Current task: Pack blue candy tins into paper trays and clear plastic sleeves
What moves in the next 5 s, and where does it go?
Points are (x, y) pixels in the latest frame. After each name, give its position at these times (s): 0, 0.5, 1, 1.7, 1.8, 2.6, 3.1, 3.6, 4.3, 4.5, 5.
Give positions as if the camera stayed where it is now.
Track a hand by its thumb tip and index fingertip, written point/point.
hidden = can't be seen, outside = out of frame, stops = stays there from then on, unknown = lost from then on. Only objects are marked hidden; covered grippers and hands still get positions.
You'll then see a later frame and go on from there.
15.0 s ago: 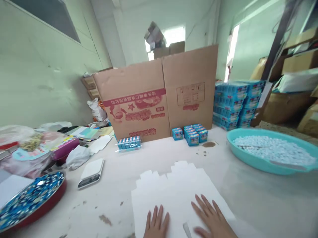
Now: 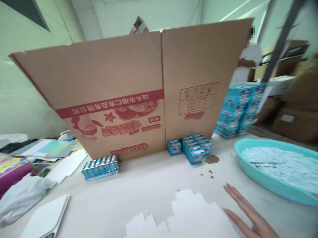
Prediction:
white and blue folding paper tray: (147, 230) (147, 230) (147, 230) (147, 230) (147, 230) (147, 230) outside outside outside outside outside
right hand: (228, 211)/(225, 189) outside outside outside outside outside outside outside outside outside outside

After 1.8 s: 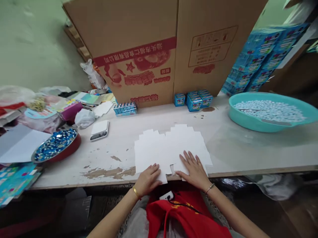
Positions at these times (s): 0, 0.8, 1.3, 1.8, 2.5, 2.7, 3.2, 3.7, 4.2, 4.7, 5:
white and blue folding paper tray: (151, 153) (151, 153) (154, 155) (155, 156) (154, 159) (153, 155) (153, 152) (157, 148) (155, 147) (154, 149) (152, 147)
left hand: (160, 181)/(162, 170) (159, 193)/(162, 182) (157, 183)/(161, 177) (146, 181)/(151, 177) (143, 172)/(145, 176) (139, 171)/(148, 172) (154, 166)/(152, 170) (159, 179)/(158, 170) (156, 162)/(155, 158) (155, 166)/(156, 169) (153, 166)/(155, 167)
right hand: (177, 171)/(180, 154) (178, 171)/(181, 156) (170, 178)/(164, 172) (170, 170)/(166, 171) (170, 176)/(167, 175) (169, 173)/(164, 170) (166, 169)/(161, 168) (166, 172)/(158, 164) (166, 170)/(156, 163) (162, 166)/(158, 168) (163, 166)/(158, 167)

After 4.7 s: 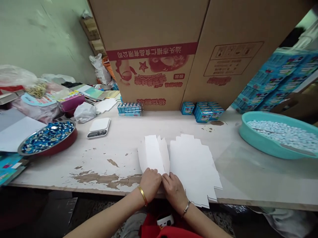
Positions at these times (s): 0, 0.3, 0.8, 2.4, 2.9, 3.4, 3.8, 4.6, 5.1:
white and blue folding paper tray: (155, 155) (154, 153) (154, 155) (149, 177) (149, 175) (150, 174) (146, 174) (151, 170) (152, 171)
left hand: (158, 179)/(158, 182) (156, 178)/(158, 179) (155, 180)/(155, 179) (142, 164)/(143, 163) unknown
right hand: (165, 180)/(160, 181) (167, 180)/(161, 180) (165, 186)/(166, 169) (160, 171)/(156, 167) unknown

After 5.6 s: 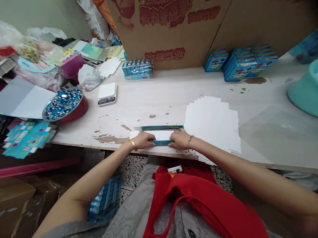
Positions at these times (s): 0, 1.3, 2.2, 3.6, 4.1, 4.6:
white and blue folding paper tray: (160, 136) (161, 133) (161, 126) (212, 109) (215, 107) (218, 105)
bunch of blue candy tins: (239, 68) (239, 68) (239, 68) (239, 68) (244, 50) (251, 50)
left hand: (153, 144)/(153, 144) (160, 151)/(159, 153) (160, 143)/(160, 135) (235, 68)/(239, 43) (241, 64)/(247, 45) (245, 61)/(259, 28)
right hand: (169, 145)/(174, 144) (174, 150)/(166, 148) (168, 148)/(165, 141) (225, 113)/(224, 104) unknown

